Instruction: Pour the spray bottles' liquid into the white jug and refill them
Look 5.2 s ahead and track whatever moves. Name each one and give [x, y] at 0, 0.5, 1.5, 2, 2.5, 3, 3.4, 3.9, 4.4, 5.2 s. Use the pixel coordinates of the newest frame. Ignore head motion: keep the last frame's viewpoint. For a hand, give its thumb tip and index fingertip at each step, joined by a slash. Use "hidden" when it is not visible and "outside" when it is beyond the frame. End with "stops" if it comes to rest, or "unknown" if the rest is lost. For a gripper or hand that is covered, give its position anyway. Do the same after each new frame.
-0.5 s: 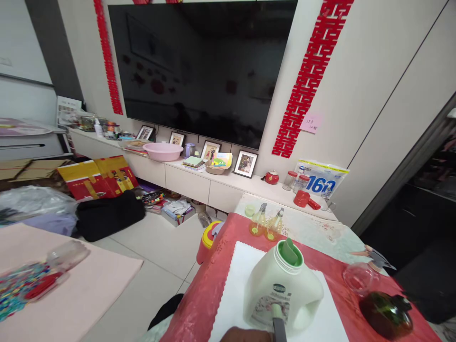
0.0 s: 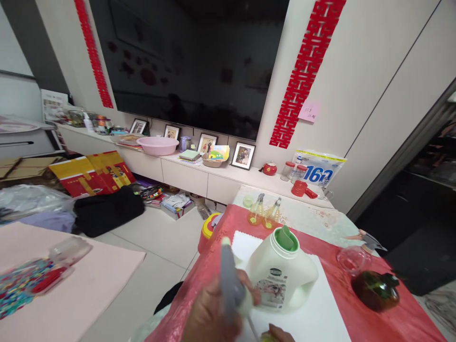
yellow translucent spray bottle: hidden [351, 307] [319, 236] [316, 232] [318, 224] [324, 215] [318, 221] [368, 296] [294, 341] outside
grey and pale green spray head: [232, 283] [227, 275] [230, 291] [229, 291] [229, 291] [229, 292] [228, 292] [211, 263] [204, 257] [201, 257]
left hand: [239, 308]/[245, 283] [233, 295]/[236, 277] [233, 304]/[236, 291] [233, 303]/[236, 290] [233, 303]/[236, 291] [233, 303]/[235, 291] [233, 303]/[234, 290] [214, 278]/[215, 267] [212, 270]/[211, 256] [213, 273]/[209, 254]

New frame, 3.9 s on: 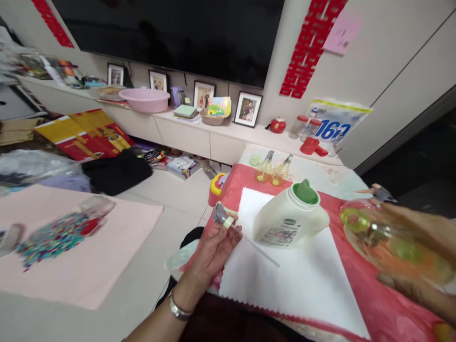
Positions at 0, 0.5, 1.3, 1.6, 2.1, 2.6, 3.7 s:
yellow translucent spray bottle: [395, 247] [302, 273] [299, 277] [287, 274] [283, 273] [281, 276] [267, 287]
grey and pale green spray head: [223, 217] [216, 212] [214, 212] [240, 228] [246, 232] [250, 230] [251, 225]
left hand: [227, 229]/[227, 219] [225, 223]/[222, 211] [227, 226]/[221, 209] [252, 246]/[249, 227] [255, 248]/[255, 230] [256, 246]/[261, 231] [255, 242]/[253, 252]
right hand: [376, 262]/[375, 214] [304, 283]/[300, 247] [299, 287]/[297, 251] [285, 285]/[290, 247] [280, 283]/[288, 251] [281, 286]/[288, 255] [281, 278]/[261, 257]

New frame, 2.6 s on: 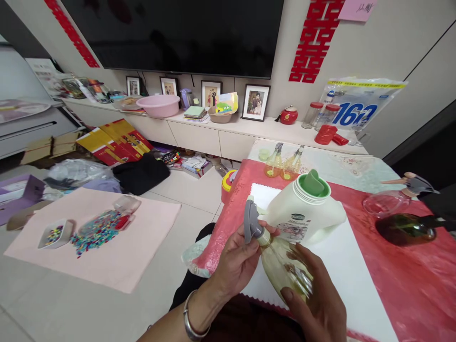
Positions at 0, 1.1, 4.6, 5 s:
yellow translucent spray bottle: [289, 272] [276, 285] hidden hidden
left hand: [259, 240]/[266, 225] [258, 236]/[257, 246] unknown
right hand: [289, 282]/[297, 250] [289, 273]/[269, 252] unknown

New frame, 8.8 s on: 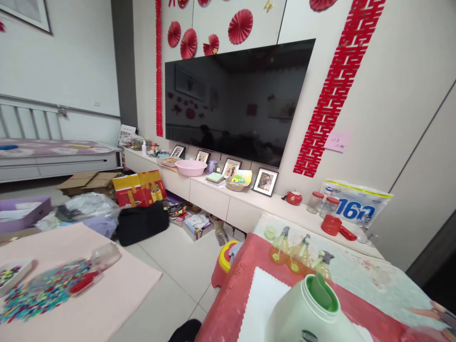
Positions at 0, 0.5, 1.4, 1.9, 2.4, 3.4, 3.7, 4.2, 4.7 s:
dark green bottle: hidden hidden [387, 314] [360, 292] [354, 285] [346, 270] [343, 264] [343, 260] [344, 264]
dark green pump head with tube: hidden [262, 338] outside outside stops
left hand: [255, 260]/[260, 257] [252, 317]/[256, 298] outside/[255, 329] stops

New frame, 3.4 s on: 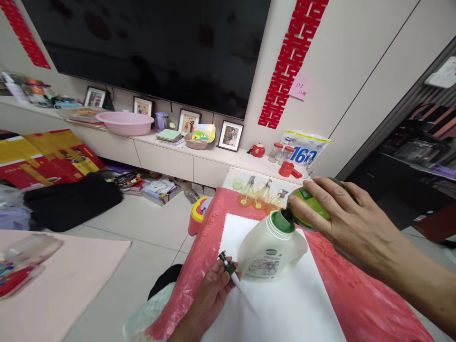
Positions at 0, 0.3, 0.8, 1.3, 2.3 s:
dark green bottle: [312, 204] [313, 200] [315, 196] [314, 200] [286, 312]
dark green pump head with tube: [229, 267] [229, 266] [229, 267] [228, 267] [211, 248]
left hand: [230, 270]/[230, 259] [229, 270]/[230, 259] [229, 270]/[230, 259] [230, 271]/[229, 260] [216, 253]/[209, 242]
right hand: [322, 212]/[294, 200] [322, 211]/[294, 199] [324, 206]/[296, 197] [322, 210]/[296, 199] [290, 328]/[284, 277]

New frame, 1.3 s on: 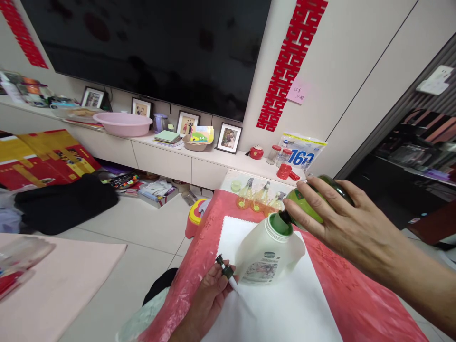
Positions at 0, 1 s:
dark green bottle: [312, 202] [284, 316]
dark green pump head with tube: [226, 270] [209, 251]
left hand: [228, 274]/[226, 263] [213, 256]/[207, 245]
right hand: [320, 213]/[294, 202] [289, 332]/[282, 280]

